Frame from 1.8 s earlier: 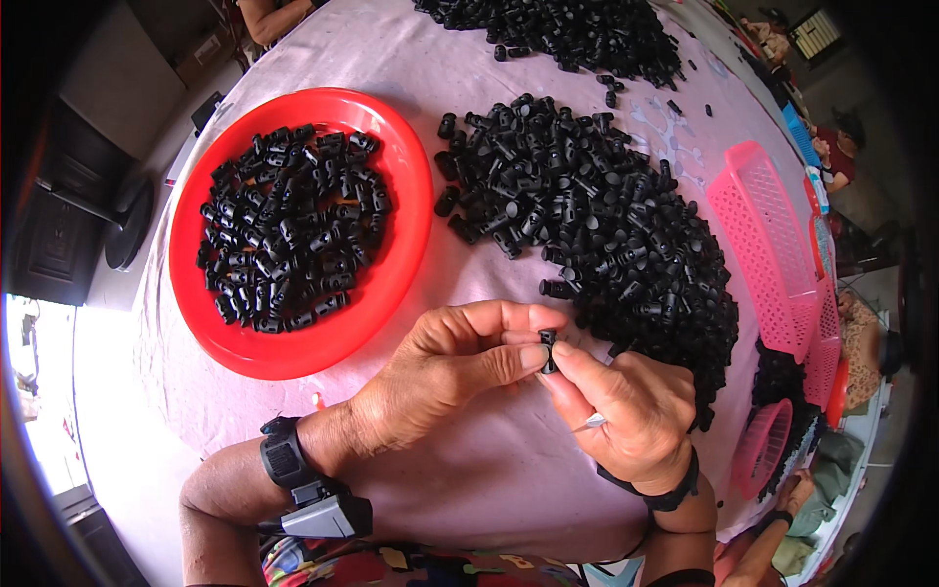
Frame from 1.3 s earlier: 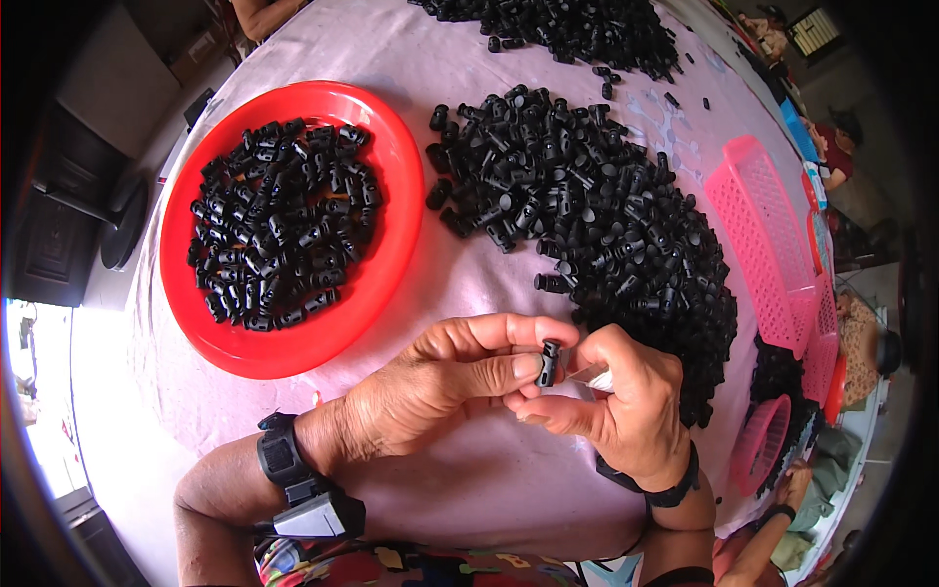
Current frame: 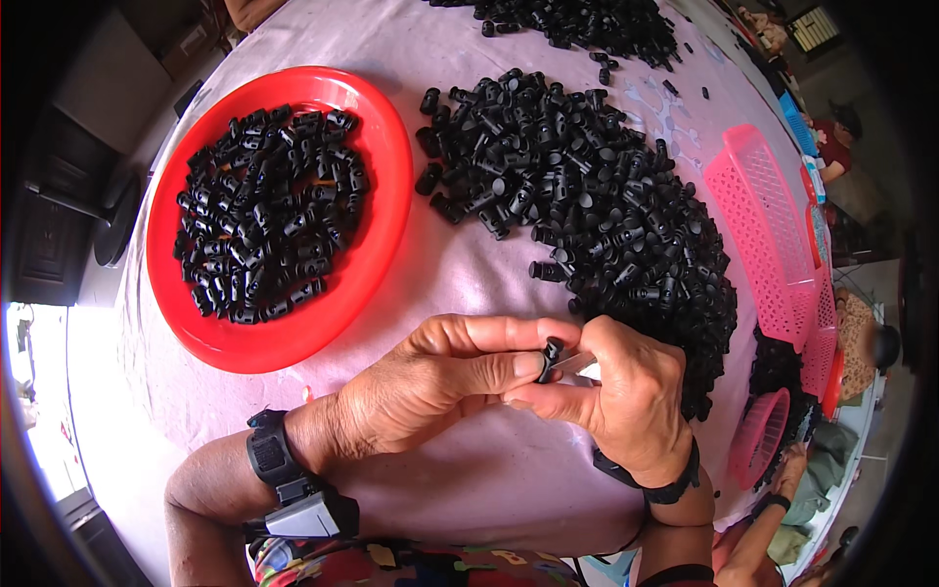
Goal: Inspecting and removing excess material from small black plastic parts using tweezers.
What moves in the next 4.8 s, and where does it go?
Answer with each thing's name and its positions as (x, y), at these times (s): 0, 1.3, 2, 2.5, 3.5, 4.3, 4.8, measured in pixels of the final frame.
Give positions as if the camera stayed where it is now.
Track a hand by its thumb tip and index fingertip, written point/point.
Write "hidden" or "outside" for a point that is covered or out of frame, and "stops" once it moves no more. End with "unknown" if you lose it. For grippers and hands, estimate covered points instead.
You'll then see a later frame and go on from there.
small metal blade with white wrapped handle: (581, 365) (577, 366) (578, 366) (578, 366) (610, 395) (619, 392) (583, 367)
left hand: (532, 360)/(568, 335) (536, 365)/(565, 337) (535, 367)/(566, 337) (538, 366)/(570, 341) (522, 340)/(553, 321) (521, 362)/(552, 312) (535, 371)/(569, 332)
right hand: (514, 402)/(574, 348) (523, 398)/(584, 356) (519, 402)/(584, 357) (520, 400)/(589, 362) (548, 369)/(577, 355) (541, 392)/(576, 356) (518, 403)/(581, 360)

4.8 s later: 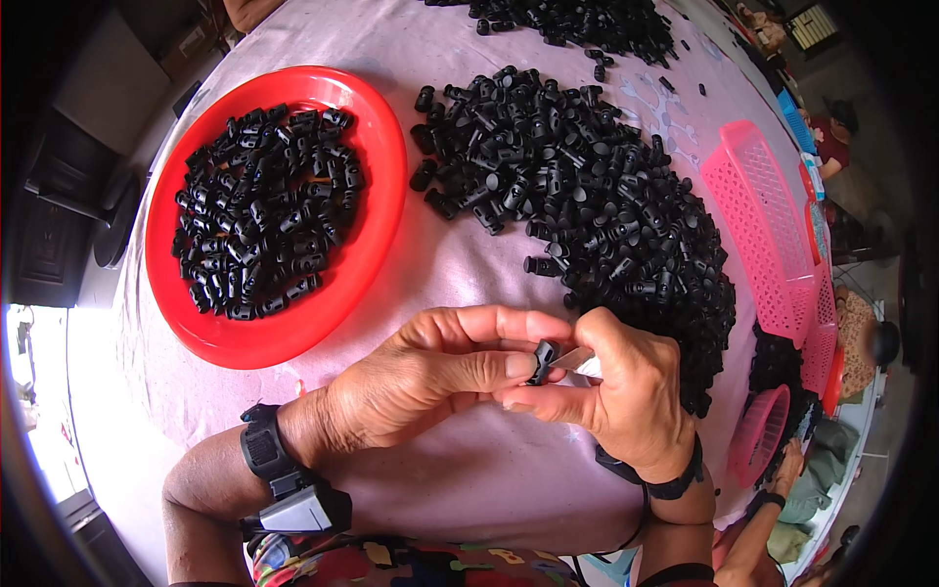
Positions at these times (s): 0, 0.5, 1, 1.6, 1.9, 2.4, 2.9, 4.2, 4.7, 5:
small metal blade with white wrapped handle: (578, 362) (577, 363) (576, 363) (573, 360) (574, 358) (572, 362) (571, 362) (574, 364) (571, 365) (592, 386)

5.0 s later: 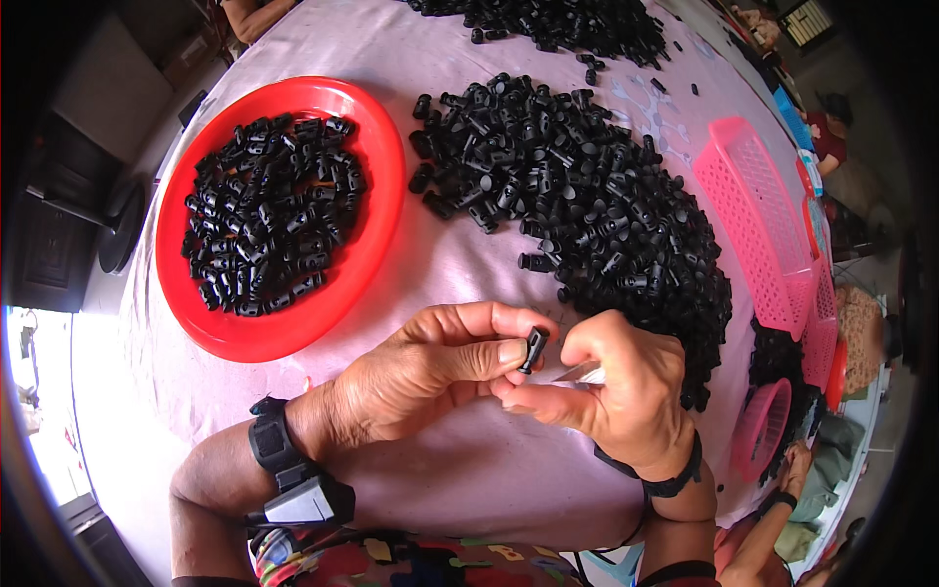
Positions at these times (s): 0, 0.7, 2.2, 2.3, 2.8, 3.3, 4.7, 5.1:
small metal blade with white wrapped handle: (584, 373) (612, 354) (618, 352) (616, 353) (613, 344) (622, 346) (627, 353) (625, 357)
right hand: (514, 391)/(573, 349) (554, 350)/(538, 319) (558, 349)/(559, 319) (554, 353)/(558, 323) (559, 343)/(565, 341) (564, 341)/(557, 333) (565, 341)/(556, 320) (559, 345)/(555, 321)

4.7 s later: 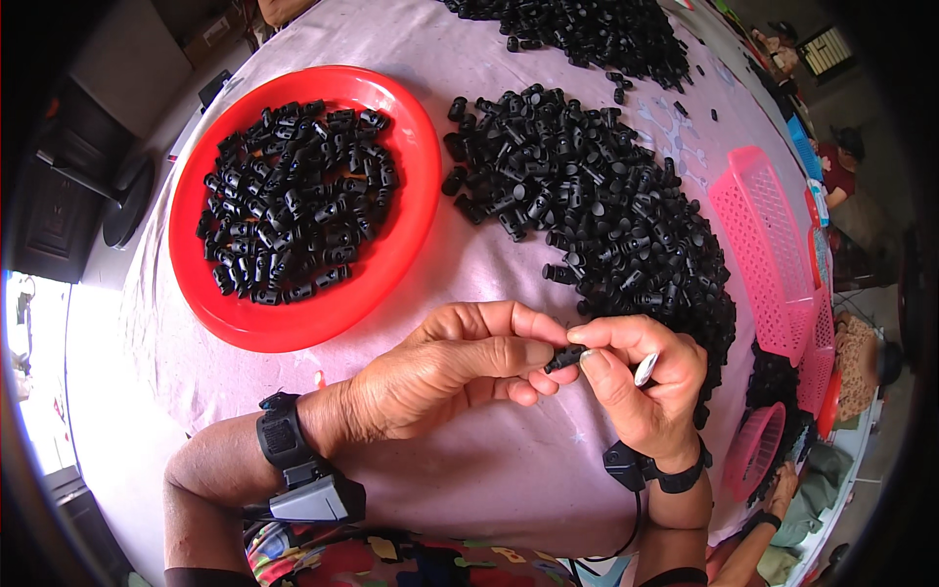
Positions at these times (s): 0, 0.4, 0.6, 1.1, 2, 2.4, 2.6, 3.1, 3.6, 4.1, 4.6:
small metal blade with white wrapped handle: (646, 368) (643, 372) (650, 370) (652, 372) (692, 328) (629, 302) (634, 305) (616, 323) (625, 348) (630, 387) (642, 380)
small black plastic cord lock: hidden hidden hidden hidden hidden (591, 302) (588, 298) (561, 322) (567, 339) (561, 357) (570, 361)
left hand: (532, 347)/(565, 336) (537, 353)/(564, 337) (546, 363)/(567, 340) (558, 390)/(565, 339) (141, 297)/(142, 225) (308, 339)/(309, 272) (313, 342)/(314, 282) (305, 344)/(307, 298) (262, 334)/(267, 278) (544, 347)/(561, 336) (552, 354)/(564, 346)
right hand: (587, 353)/(582, 332) (581, 357)/(580, 333) (588, 352)/(586, 328) (595, 361)/(593, 338) (658, 311)/(661, 305) (630, 314)/(637, 311) (625, 321)/(633, 313) (584, 350)/(584, 325) (580, 374)/(601, 342) (564, 387)/(584, 354) (576, 379)/(588, 349)

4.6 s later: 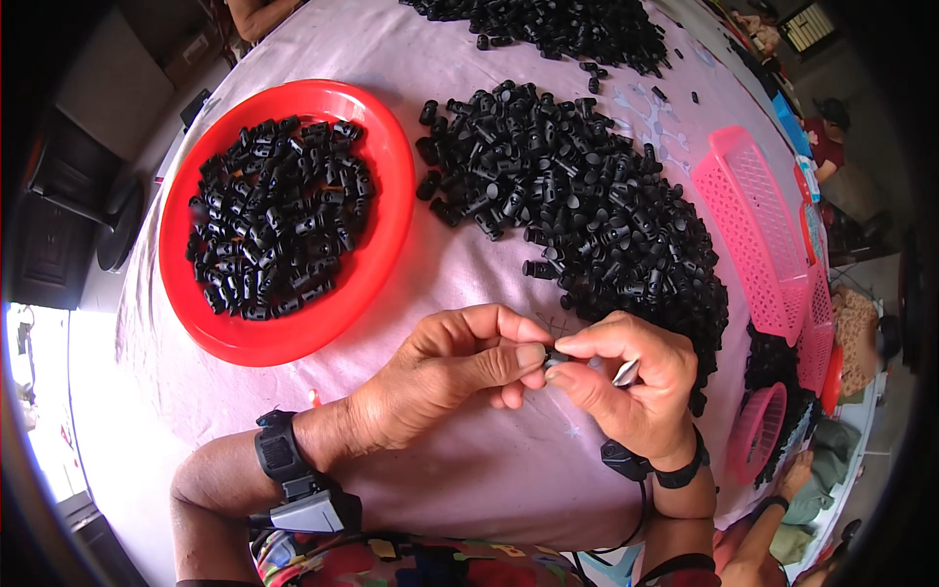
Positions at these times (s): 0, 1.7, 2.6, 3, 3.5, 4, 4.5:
small metal blade with white wrapped handle: (627, 371) (618, 372) (586, 373) (579, 366) stops
right hand: (559, 374)/(569, 343) (549, 381)/(579, 349) (520, 412)/(576, 367) (519, 402)/(583, 366) (520, 397)/(585, 366) (520, 397)/(588, 367) (519, 396)/(593, 370)

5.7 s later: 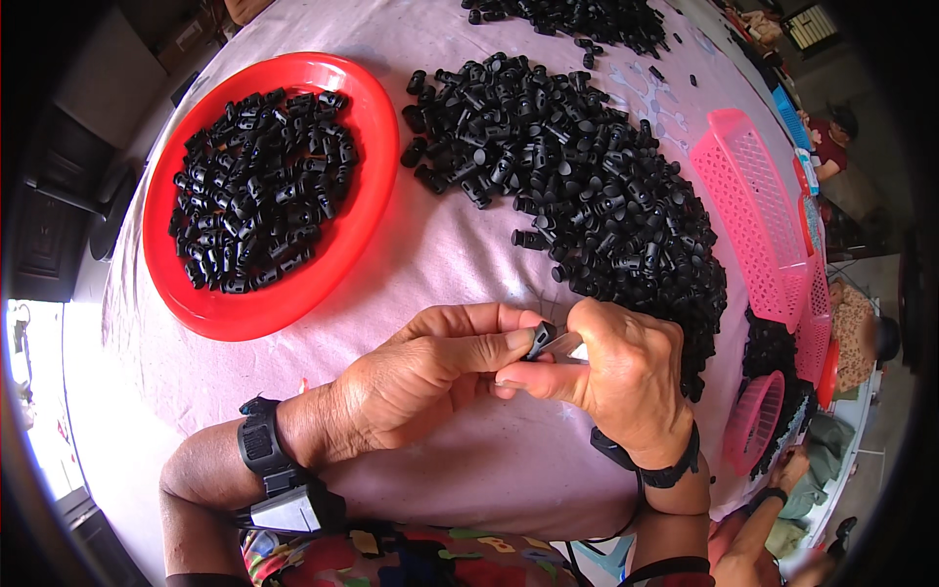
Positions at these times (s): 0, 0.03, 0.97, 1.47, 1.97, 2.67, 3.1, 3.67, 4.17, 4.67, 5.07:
small metal blade with white wrapped handle: (568, 348) (568, 348) (569, 347) (576, 351) (598, 359) (618, 362) (590, 393) (601, 392) (574, 346) (569, 348) (566, 348)
small black plastic cord lock: (538, 340) (538, 341) (537, 341) (537, 340) (544, 336) (541, 326) (531, 322) (530, 331) (529, 340) stops
left hand: (529, 333)/(549, 326) (528, 333)/(548, 326) (526, 326)/(549, 329) (523, 328)/(547, 329) (525, 328)/(543, 335) (514, 324)/(540, 306) (514, 319)/(540, 311) (518, 318)/(545, 318) (518, 325)/(552, 321) (520, 326)/(557, 322) (521, 329)/(558, 325)
right hand: (505, 378)/(586, 348) (505, 377)/(585, 348) (501, 388)/(589, 350) (513, 385)/(587, 344) (555, 352)/(552, 316) (553, 351)/(567, 324) (543, 346)/(551, 319) (514, 383)/(576, 364) (503, 387)/(573, 341) stops

